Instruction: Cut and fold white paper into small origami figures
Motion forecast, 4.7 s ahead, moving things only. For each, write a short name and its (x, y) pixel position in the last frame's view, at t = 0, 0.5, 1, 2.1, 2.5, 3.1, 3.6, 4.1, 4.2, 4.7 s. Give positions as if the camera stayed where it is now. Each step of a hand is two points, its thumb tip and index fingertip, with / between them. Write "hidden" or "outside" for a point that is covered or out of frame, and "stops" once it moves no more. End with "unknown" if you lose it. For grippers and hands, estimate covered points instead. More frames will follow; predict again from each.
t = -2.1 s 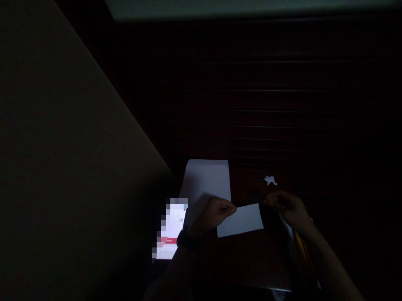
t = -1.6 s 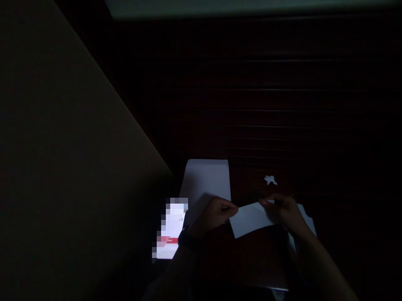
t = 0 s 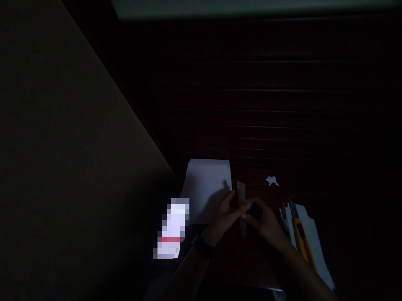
small folded white paper: (242, 205) (243, 202) (241, 203) (245, 203) (248, 201) (244, 203) (249, 214) (244, 213) (243, 214) (243, 224)
left hand: (249, 204)/(248, 193) (242, 199)/(245, 196) (229, 189)/(236, 187) (240, 201)/(241, 208) (241, 201)/(241, 209) (237, 200)/(240, 204) (238, 199)/(241, 200) (239, 199)/(240, 200) (237, 199)/(239, 201) (236, 199)/(236, 201)
right hand: (244, 215)/(245, 205) (246, 212)/(246, 199) (265, 197)/(252, 197) (257, 203)/(256, 206) (259, 201)/(259, 206) (258, 205)/(252, 191) (256, 219)/(247, 209) (255, 226)/(255, 231) (257, 228)/(256, 231) (265, 243)/(257, 241)

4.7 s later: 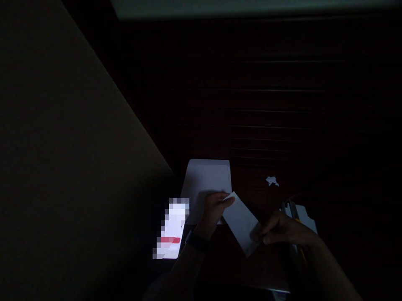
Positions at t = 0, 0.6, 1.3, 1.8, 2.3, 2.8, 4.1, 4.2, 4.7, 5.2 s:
small folded white paper: (243, 224) (248, 234) (245, 210) (245, 211) (246, 213) (244, 208) (250, 213) (250, 213) (252, 214) (254, 217)
left hand: (236, 199)/(236, 201) (241, 207)/(243, 206) (239, 198)/(242, 193) (241, 199)/(242, 196) (244, 202)/(245, 201) (242, 201)/(243, 198) (242, 201)/(243, 199) (243, 201)/(243, 199) (242, 201)/(244, 200) (244, 203)/(246, 202)
right hand: (265, 242)/(256, 241) (255, 232)/(246, 224) (253, 207)/(256, 215) (248, 214)/(243, 217) (251, 213)/(245, 217) (253, 206)/(247, 211) (252, 201)/(250, 196) (253, 201)/(249, 198) (254, 200)/(252, 199) (254, 201)/(253, 201)

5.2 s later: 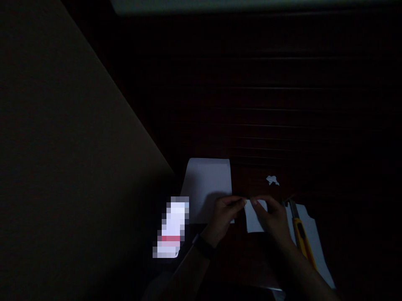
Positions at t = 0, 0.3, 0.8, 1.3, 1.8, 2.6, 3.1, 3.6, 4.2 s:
small folded white paper: (255, 217) (254, 218) (253, 218) (255, 219) (251, 212) (252, 212) (251, 212) (251, 210) (250, 203)
left hand: (245, 202)/(247, 202) (245, 203)/(247, 201) (249, 205)/(248, 199) (250, 207)/(248, 202) (244, 200)/(243, 197) (244, 201)/(243, 198) (244, 200)/(241, 196) (244, 205)/(243, 209) (243, 202)/(244, 191)

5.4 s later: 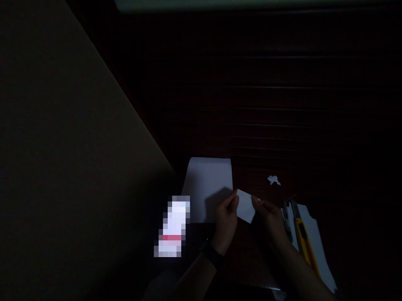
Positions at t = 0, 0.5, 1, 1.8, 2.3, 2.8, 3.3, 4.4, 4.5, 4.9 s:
small folded white paper: (247, 207) (248, 208) (247, 205) (246, 204) (243, 204) (242, 203) (239, 201) (247, 206) stops
left hand: (239, 198)/(238, 190) (240, 199)/(240, 191) (238, 197)/(238, 190) (237, 197)/(237, 189) (235, 195)/(235, 189) (233, 195)/(235, 189) (231, 194)/(232, 188) (245, 201)/(239, 189) (246, 202)/(241, 190) (246, 202)/(244, 196)
right hand: (255, 201)/(253, 206) (259, 200)/(254, 205) (253, 201)/(252, 211) (249, 205)/(253, 217) (247, 208)/(249, 219) (245, 207)/(240, 218) (245, 207)/(243, 221) (254, 203)/(263, 211) (256, 202)/(264, 209) (263, 197)/(261, 205)

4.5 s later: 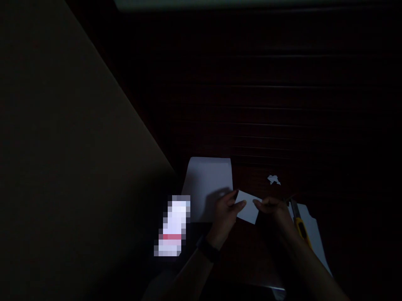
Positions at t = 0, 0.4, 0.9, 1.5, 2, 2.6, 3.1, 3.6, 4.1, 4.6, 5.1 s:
small folded white paper: (249, 207) (247, 207) (242, 201) (244, 227) (238, 221) (258, 222) (266, 229) (265, 230) (258, 242) (253, 268) (268, 294)
left hand: (246, 201)/(241, 190) (246, 201)/(244, 195) (240, 198)/(241, 196) (247, 206)/(246, 212) (238, 199)/(235, 202) (248, 210)/(249, 215) (251, 217)/(253, 222) (244, 213)/(247, 220) (246, 222)/(242, 233) (248, 263)/(244, 268) outside
right hand: (256, 202)/(265, 208) (263, 197)/(261, 204) unknown

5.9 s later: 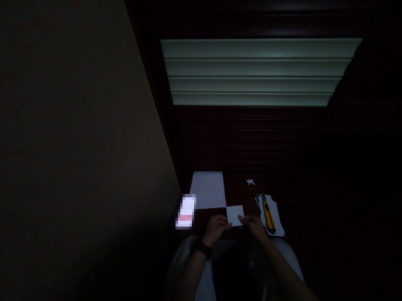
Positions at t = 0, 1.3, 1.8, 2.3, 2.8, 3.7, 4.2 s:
small folded white paper: (235, 216) (230, 220) (230, 216) (233, 215) (230, 225) (229, 219) (229, 219)
left hand: (233, 224)/(230, 222) (227, 216)/(228, 221) (224, 213)/(228, 216) (224, 212)/(230, 213) (229, 219)/(228, 216) (224, 215)/(223, 212) (225, 216)/(224, 215)
right hand: (241, 216)/(243, 224) (234, 231)/(237, 206) (234, 227)/(236, 206) (235, 223)/(237, 206) (239, 215)/(233, 218) (236, 225)/(231, 217) (234, 240)/(228, 232)

